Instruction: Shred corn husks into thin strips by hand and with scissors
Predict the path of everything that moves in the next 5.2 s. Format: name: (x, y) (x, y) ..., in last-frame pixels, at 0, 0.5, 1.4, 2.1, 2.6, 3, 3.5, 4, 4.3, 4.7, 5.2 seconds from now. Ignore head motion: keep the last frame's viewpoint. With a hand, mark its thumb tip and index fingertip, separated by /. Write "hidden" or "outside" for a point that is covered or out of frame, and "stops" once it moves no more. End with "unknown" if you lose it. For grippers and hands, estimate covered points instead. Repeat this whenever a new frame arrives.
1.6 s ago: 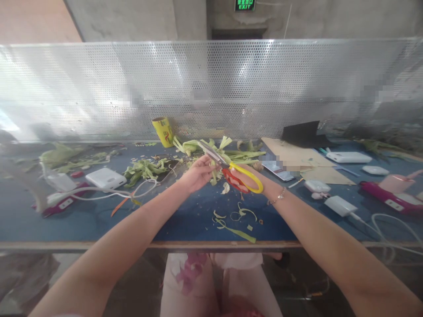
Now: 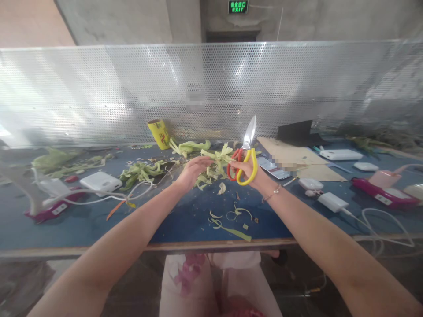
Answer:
yellow and red handled scissors: (245, 155) (242, 156) (222, 173) (223, 172) (223, 172) (223, 171) (223, 168) (225, 170) (226, 171) (230, 166) (228, 170)
pale green corn husk piece: (218, 158) (208, 157) (199, 149) (200, 149) (202, 149) (203, 149) (200, 151) (201, 150) (201, 150) (201, 152) (193, 150)
left hand: (206, 166)/(209, 159) (212, 164)/(209, 163) (201, 155)/(197, 157) (204, 156)/(201, 159) (207, 158)/(204, 160) (207, 158)/(204, 159) (204, 156)/(200, 157) (205, 157)/(203, 159) (205, 158)/(203, 159) (205, 158)/(203, 161) (197, 153)/(196, 156)
right hand: (229, 161)/(235, 159) (227, 161)/(233, 162) (219, 166)/(221, 186) (217, 173)/(221, 180) (216, 169)/(221, 181) (214, 169)/(221, 182) (215, 166)/(221, 179) unknown

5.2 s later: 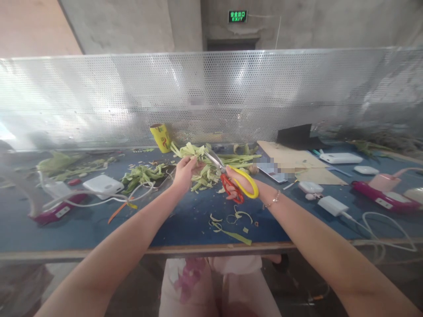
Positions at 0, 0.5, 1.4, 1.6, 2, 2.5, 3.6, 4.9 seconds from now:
yellow and red handled scissors: (229, 173) (229, 172) (230, 170) (230, 169) (232, 168) hidden (223, 175) (236, 163)
pale green corn husk piece: (194, 154) (195, 154) (203, 158) (203, 157) (200, 155) (202, 154) (208, 156) (216, 170)
left hand: (198, 157)/(197, 159) (198, 158)/(197, 160) (206, 164)/(206, 165) (205, 164)/(206, 165) (203, 160)/(201, 161) (205, 160)/(202, 160) (209, 163)/(205, 162) (211, 168)/(209, 167)
right hand: (223, 167)/(230, 185) (226, 165)/(230, 184) (224, 163)/(232, 183) (224, 164)/(231, 182) (227, 159)/(232, 177) unknown

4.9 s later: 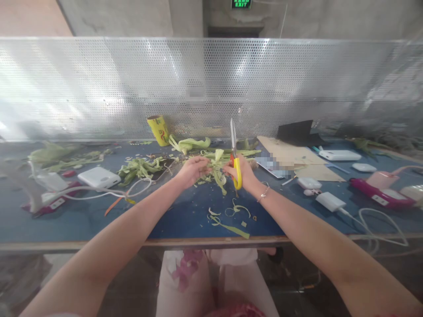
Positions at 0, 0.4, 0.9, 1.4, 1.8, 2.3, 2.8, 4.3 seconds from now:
yellow and red handled scissors: (235, 158) (239, 157) (244, 154) (246, 152) (246, 153) (245, 152) (242, 153) (229, 160)
pale green corn husk piece: (215, 164) (218, 163) (220, 158) (220, 158) (221, 158) (222, 161) (222, 166) (202, 160)
left hand: (210, 163)/(208, 161) (210, 164)/(205, 162) (221, 171)/(220, 172) (219, 170)/(216, 172) (219, 166)/(220, 168) (222, 168)/(221, 174) (224, 178)/(222, 185) (205, 156)/(200, 158)
right hand: (220, 167)/(230, 163) (223, 164)/(231, 163) (226, 159)/(232, 158) (229, 157)/(235, 155) (228, 158)/(234, 157) (227, 159)/(230, 154) (226, 162)/(230, 160) (224, 166)/(232, 165)

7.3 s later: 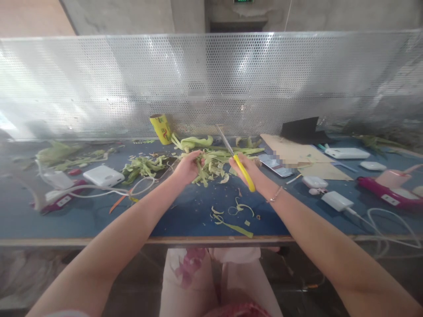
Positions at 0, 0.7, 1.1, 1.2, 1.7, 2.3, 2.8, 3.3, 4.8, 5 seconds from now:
yellow and red handled scissors: (236, 158) (236, 158) (235, 157) (239, 153) (239, 153) (236, 155) (240, 155) (239, 156) (228, 173) (228, 173)
pale green corn husk piece: (202, 164) (210, 170) (213, 169) (217, 167) (220, 164) (223, 166) (223, 168) hidden (192, 146) (192, 146)
left hand: (200, 152)/(200, 152) (208, 154)/(211, 157) (215, 161)/(216, 163) (217, 164)/(216, 164) (219, 165)/(213, 172) (220, 169)/(214, 176) (220, 174)/(218, 179) unknown
right hand: (227, 159)/(236, 167) (223, 165)/(232, 159) (224, 166)/(231, 160) (227, 164)/(234, 158) (223, 164)/(233, 158) (226, 166)/(231, 158) (227, 167)/(231, 161) (223, 165)/(230, 164) (225, 177)/(234, 169) (229, 177)/(235, 172)

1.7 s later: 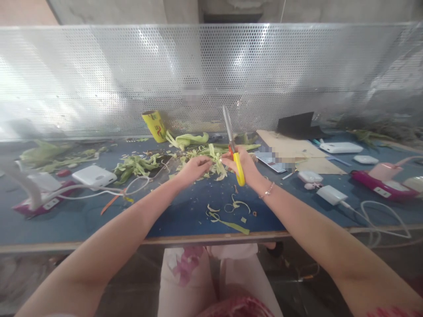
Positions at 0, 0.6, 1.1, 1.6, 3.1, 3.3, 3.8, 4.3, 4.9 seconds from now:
yellow and red handled scissors: (234, 150) (231, 152) (236, 152) (234, 152) (224, 170) (224, 171) (225, 173) (221, 175) (224, 177)
pale green corn husk piece: (215, 161) (218, 163) (219, 166) hidden (186, 143) (186, 143) (181, 143) (191, 148) (214, 160)
left hand: (214, 163)/(208, 170) (215, 166)/(209, 173) (216, 171)/(214, 177) unknown
right hand: (218, 161)/(229, 155) (222, 163)/(226, 155) (222, 164)/(226, 158) (218, 162)/(226, 161) (221, 175)/(230, 166) (224, 174)/(231, 169) (233, 175)/(235, 170) (221, 168)/(224, 163) (218, 162)/(220, 160)

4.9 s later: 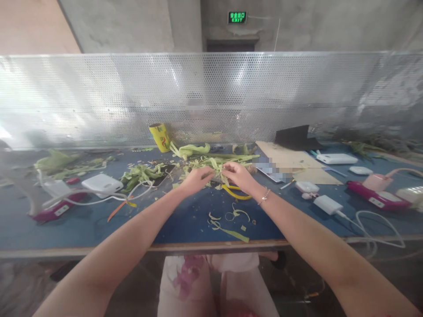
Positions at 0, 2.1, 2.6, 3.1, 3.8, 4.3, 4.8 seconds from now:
yellow and red handled scissors: (225, 186) (225, 177) (226, 176) (225, 175) (227, 170) (231, 165) (231, 179)
pale green corn husk piece: (215, 170) (195, 160) (202, 166) (208, 170) (207, 168) stops
left hand: (214, 177)/(216, 175) (195, 161)/(192, 157) (206, 165)/(201, 159) (211, 171)/(210, 161) (210, 169)/(205, 162) (204, 167)/(203, 161) (201, 159)/(204, 162)
right hand: (220, 172)/(221, 169) (226, 170)/(222, 191) (225, 167)/(221, 192) (223, 165)/(222, 191) (226, 161)/(227, 183) (231, 172)/(237, 172) (229, 178)/(233, 176)

